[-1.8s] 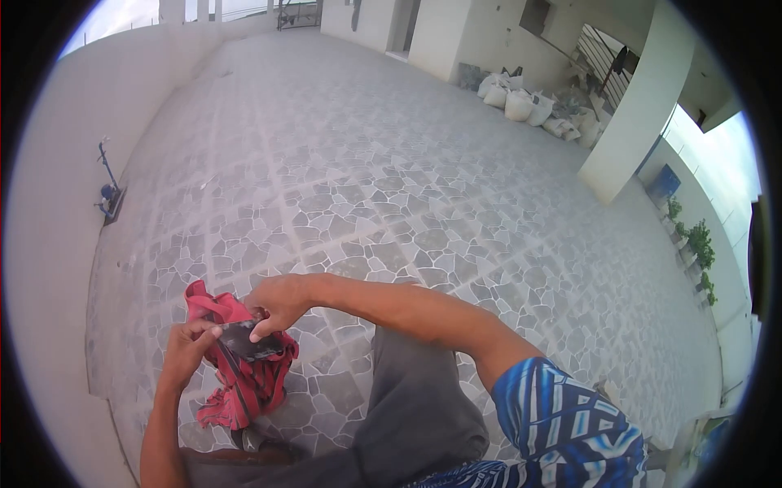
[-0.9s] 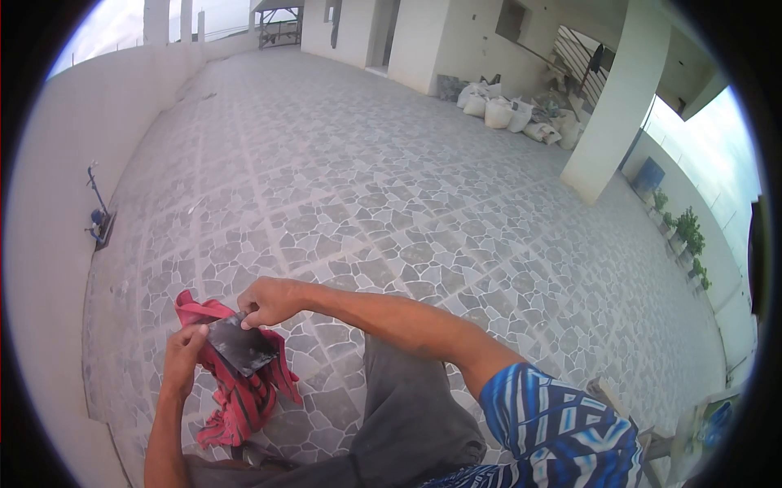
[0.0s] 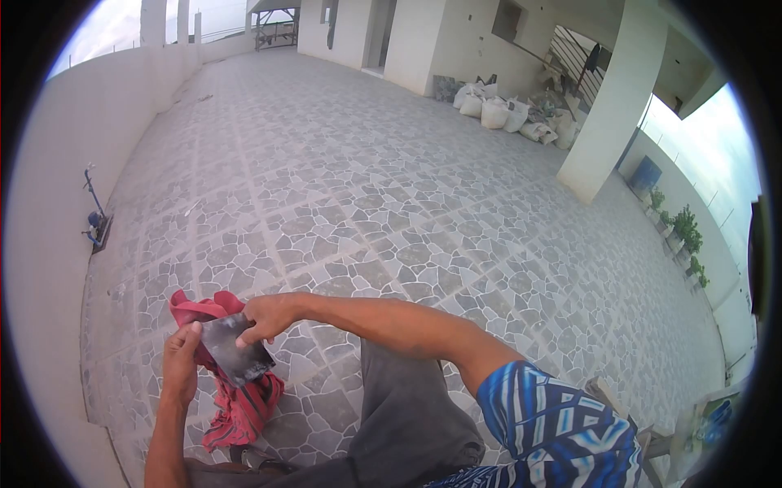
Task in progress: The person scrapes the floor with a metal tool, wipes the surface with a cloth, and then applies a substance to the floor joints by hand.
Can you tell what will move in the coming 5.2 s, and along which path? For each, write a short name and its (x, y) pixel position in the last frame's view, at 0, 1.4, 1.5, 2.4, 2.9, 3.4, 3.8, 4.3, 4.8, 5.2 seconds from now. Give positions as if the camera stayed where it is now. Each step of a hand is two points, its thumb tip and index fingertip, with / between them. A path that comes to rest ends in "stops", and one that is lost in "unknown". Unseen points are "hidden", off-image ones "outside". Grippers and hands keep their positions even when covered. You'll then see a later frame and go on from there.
red striped cloth: (242, 395) (239, 395) (239, 395) (238, 394) (238, 379) (235, 369) stops
flat metal scraper: (236, 349) (239, 346) (239, 346) (245, 345) (245, 325) (251, 307) stops
right hand: (241, 346)/(248, 341) (230, 333)/(238, 339) (228, 332)/(237, 339) (233, 336)/(236, 338) (238, 310)/(249, 313) (241, 297)/(256, 301) (241, 300)/(262, 303) stops

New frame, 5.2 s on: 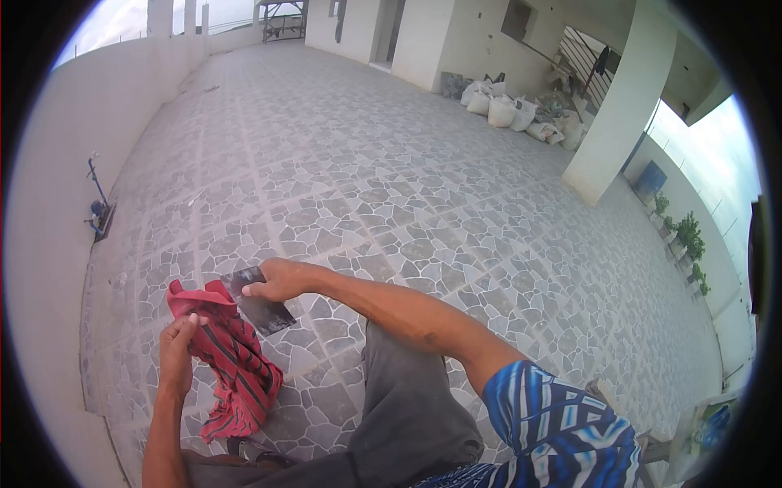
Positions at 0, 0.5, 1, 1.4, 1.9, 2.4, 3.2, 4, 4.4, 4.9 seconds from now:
red striped cloth: (235, 360) (235, 361) (235, 359) (234, 359) (234, 360) (233, 361) (233, 360) (207, 353) (149, 371) (148, 428)
flat metal scraper: (258, 300) (259, 301) (260, 300) (260, 300) (260, 301) (261, 301) (262, 301) (263, 300) (270, 294) (287, 289)
left hand: (191, 316)/(205, 323) (192, 315)/(206, 324) (190, 316)/(205, 324) (190, 315)/(205, 324) (190, 316)/(205, 325) (188, 317)/(203, 324) (187, 317)/(201, 324) (147, 316)/(144, 294) (77, 356)/(63, 352) (62, 411)/(63, 407)
right hand: (247, 293)/(264, 294) (248, 293)/(265, 294) (249, 293)/(266, 295) (249, 293)/(265, 293) (249, 294)/(264, 293) (249, 294)/(264, 294) (250, 294)/(265, 295) (254, 292)/(271, 292) (257, 285)/(272, 286) (272, 275)/(282, 277)

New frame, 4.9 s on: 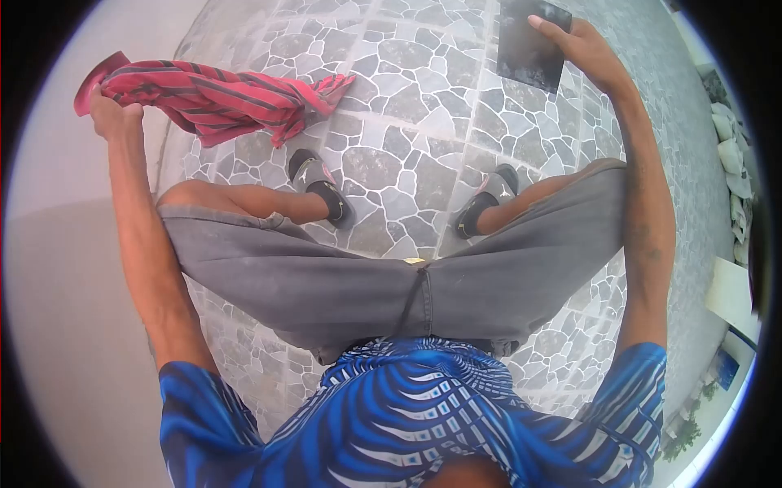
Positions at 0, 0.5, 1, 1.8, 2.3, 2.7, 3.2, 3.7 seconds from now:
red striped cloth: (214, 102) (210, 106) (147, 132) (207, 131) (206, 145) (216, 156) (222, 159) (220, 133)
flat metal scraper: (532, 46) (526, 41) (495, 60) (411, 64) (419, 62) (435, 63) (449, 62) (461, 65)
left hand: (102, 81)/(108, 77) (96, 91)/(105, 86) (136, 14)/(118, 29) (129, 17)/(119, 25) (125, 29)/(118, 36) (127, 36)/(123, 40) (138, 28)/(134, 30) outside
right hand: (532, 20)/(534, 32) (526, 14)/(533, 33) (487, 38)/(494, 44) (386, 56)/(395, 58) (399, 55)/(408, 56) (409, 52)/(420, 53) (425, 51)/(435, 52) (431, 52)/(437, 53)

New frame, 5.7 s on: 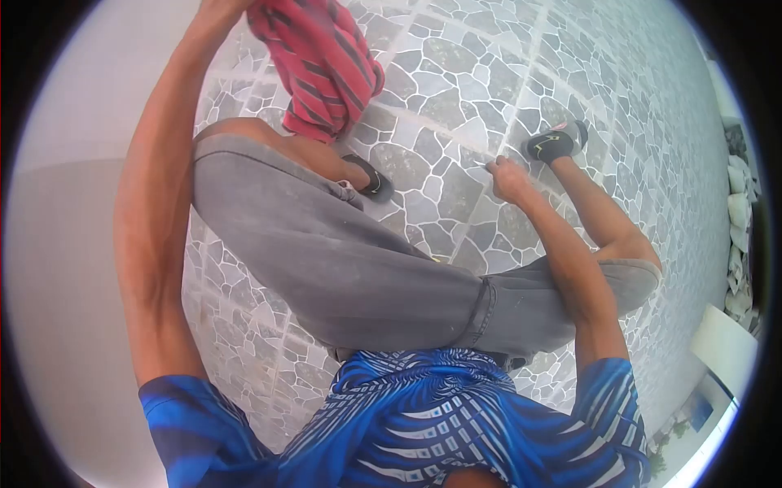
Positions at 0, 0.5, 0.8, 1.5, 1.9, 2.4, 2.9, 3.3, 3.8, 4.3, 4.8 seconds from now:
red striped cloth: (320, 61) (309, 94) (307, 97) stops
flat metal scraper: (492, 168) (456, 172) (457, 149) (448, 146) (442, 153) (427, 134) (419, 131) (413, 142) (401, 124) (395, 132) (390, 124)
left hand: outside (301, 110)/(300, 92) (322, 121)/(310, 106) (325, 119)/(312, 108) (324, 117)/(310, 101) (327, 120)/(314, 108) stops
right hand: (500, 178)/(491, 169) (459, 178)/(457, 166) (462, 157)/(461, 147) (456, 151)/(454, 146) (449, 157)/(447, 153) (433, 137)/(433, 134) (425, 135)/(424, 131) (416, 147)/(414, 141) (404, 129)/(403, 126) (397, 133)/(397, 130) (388, 126)/(389, 124)

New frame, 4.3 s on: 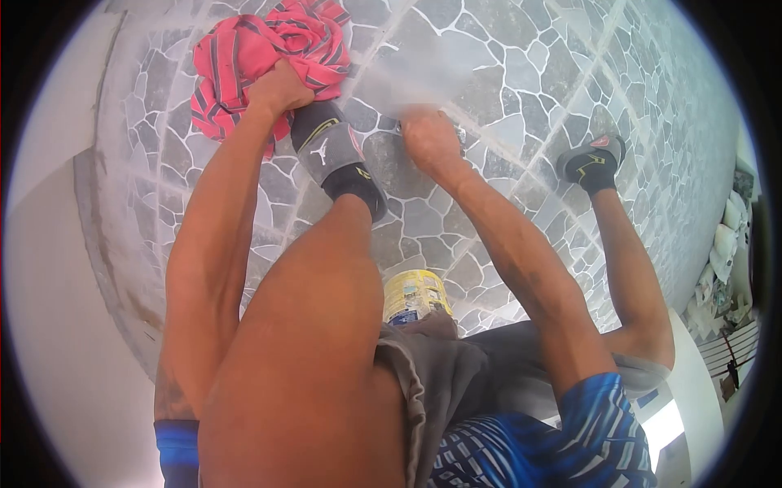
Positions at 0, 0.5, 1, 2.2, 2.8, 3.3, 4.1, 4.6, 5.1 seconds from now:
flat metal scraper: (407, 123) (401, 110) (444, 156) (518, 135) (490, 119) (481, 108) (458, 82) (445, 62) (424, 58)
right hand: (410, 126)/(410, 120) (398, 114)/(399, 108) (454, 164)/(449, 151) (501, 127)/(497, 117) (477, 110)/(472, 97) (462, 102)/(455, 87) (432, 81)/(426, 69) (417, 61)/(413, 51) (395, 50)/(397, 45)

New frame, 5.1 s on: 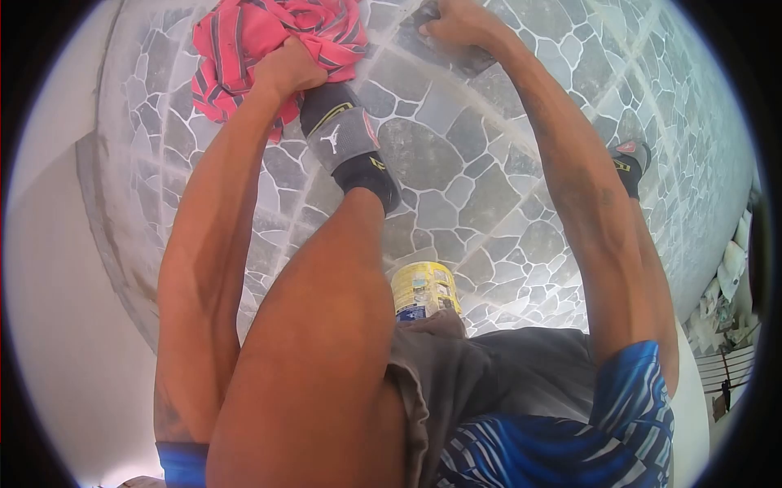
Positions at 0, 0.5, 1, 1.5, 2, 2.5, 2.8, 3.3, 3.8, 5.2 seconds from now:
flat metal scraper: (450, 41) (434, 42) (561, 166) (544, 165) (524, 145) (514, 123) (516, 123) (492, 107) (473, 94) (608, 105)
right hand: (418, 31)/(420, 26) (412, 27)/(409, 22) (553, 149)/(553, 142) (541, 147)/(539, 142) (515, 124)/(517, 116) (498, 105)/(497, 91) (501, 103)/(503, 93) (476, 86)/(478, 75) (456, 74)/(460, 67) (602, 92)/(600, 78)

